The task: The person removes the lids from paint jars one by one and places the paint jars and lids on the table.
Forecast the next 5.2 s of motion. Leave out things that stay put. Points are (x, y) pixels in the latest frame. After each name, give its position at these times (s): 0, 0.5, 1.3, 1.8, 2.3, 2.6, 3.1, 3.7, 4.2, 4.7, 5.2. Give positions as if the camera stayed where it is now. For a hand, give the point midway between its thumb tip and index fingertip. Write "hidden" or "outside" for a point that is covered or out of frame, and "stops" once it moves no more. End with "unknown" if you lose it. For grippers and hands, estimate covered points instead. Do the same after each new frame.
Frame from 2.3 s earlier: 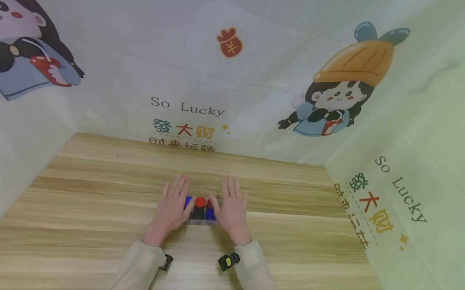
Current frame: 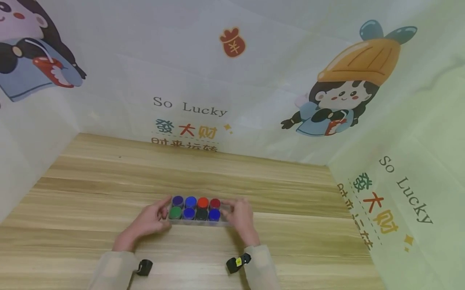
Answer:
blue paint jar: (214, 218) (214, 218) (214, 218) (214, 218) (214, 218) (214, 218) (214, 218) (214, 218) (222, 207) (229, 188) (229, 181)
blue jar lid: (214, 214) (214, 214) (214, 214) (214, 214) (214, 214) (214, 214) (214, 214) (213, 214) (222, 202) (229, 183) (229, 176)
right hand: (216, 202) (216, 202) (218, 209) (215, 211) (213, 213) (214, 212) (210, 218) (210, 214) (218, 203) (223, 185) (223, 179)

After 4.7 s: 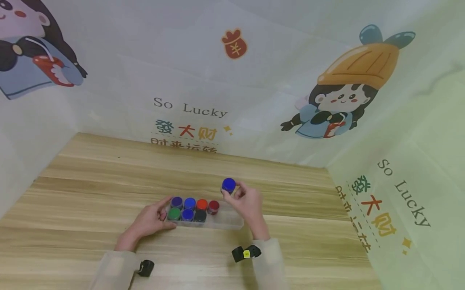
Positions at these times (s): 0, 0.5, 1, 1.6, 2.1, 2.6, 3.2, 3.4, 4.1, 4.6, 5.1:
blue paint jar: (228, 189) (228, 182) (227, 181) (221, 184) (218, 185) (217, 188) (215, 189) (215, 190) (213, 192) stops
blue jar lid: (229, 184) (229, 177) (227, 176) (220, 178) (218, 179) (217, 182) (214, 183) (214, 184) (213, 185) (212, 187) (210, 188)
left hand: (174, 205) (173, 205) (180, 193) (212, 176) (213, 176) (214, 180) (212, 181) (212, 182) (212, 185) stops
right hand: (222, 187) (222, 180) (220, 179) (215, 181) (213, 181) (212, 184) (210, 185) (210, 186) (210, 187) stops

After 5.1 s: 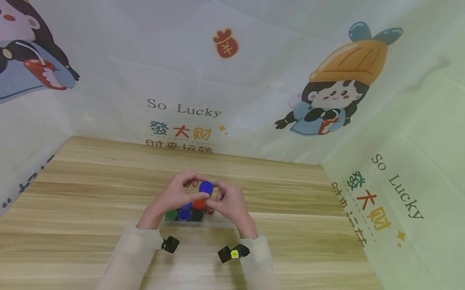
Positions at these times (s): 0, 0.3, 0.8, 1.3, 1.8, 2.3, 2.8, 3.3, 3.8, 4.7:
blue paint jar: (207, 193) (207, 193) (206, 194) (205, 193) (204, 194) (203, 196) (205, 196) (205, 195) (203, 193) (222, 189)
blue jar lid: (206, 188) (206, 188) (205, 188) (204, 188) (203, 189) (202, 190) (204, 190) (204, 190) (203, 185) (178, 179)
left hand: (205, 186) (206, 186) (205, 186) (205, 185) (203, 189) (202, 188) (204, 189) (203, 190) (201, 185) (180, 177)
right hand: (203, 189) (204, 189) (203, 190) (202, 190) (201, 191) (199, 192) (202, 192) (202, 191) (200, 192) (217, 188)

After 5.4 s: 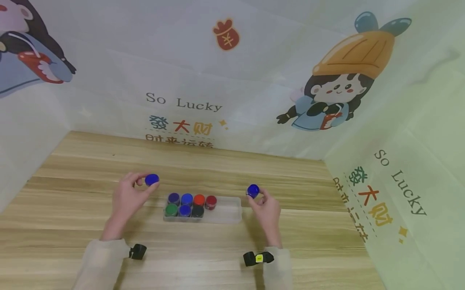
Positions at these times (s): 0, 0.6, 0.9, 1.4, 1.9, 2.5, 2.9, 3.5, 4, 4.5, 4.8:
blue paint jar: (253, 192) (264, 204) (265, 208) (266, 211) stops
blue jar lid: (152, 180) (136, 190) (134, 195) (133, 202) stops
left hand: (154, 178) (139, 186) (138, 191) (136, 198) (135, 199) (133, 195) (149, 193) (164, 201) (168, 202) stops
right hand: (245, 190) (255, 201) (256, 205) (257, 207) (257, 208) (258, 205) (246, 201) (218, 199) (210, 197) (209, 200) (207, 200)

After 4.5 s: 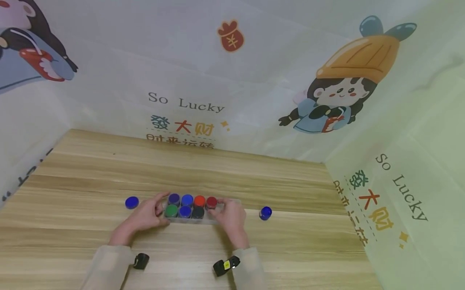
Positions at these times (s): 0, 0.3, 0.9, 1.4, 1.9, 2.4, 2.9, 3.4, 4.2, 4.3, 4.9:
dark red paint jar: (211, 205) (211, 205) (212, 206) (214, 200) (216, 192) (213, 185) (211, 180) (210, 181) (206, 184) stops
dark red jar lid: (211, 201) (212, 201) (212, 201) (214, 196) (216, 187) (214, 179) (211, 175) (210, 175) (206, 178) stops
left hand: (169, 202) (169, 203) (169, 202) (168, 201) (176, 193) (193, 178) (205, 171) (208, 175) (203, 180) stops
right hand: (209, 201) (208, 201) (209, 200) (210, 195) (211, 188) (209, 181) (209, 178) (207, 178) (202, 182) stops

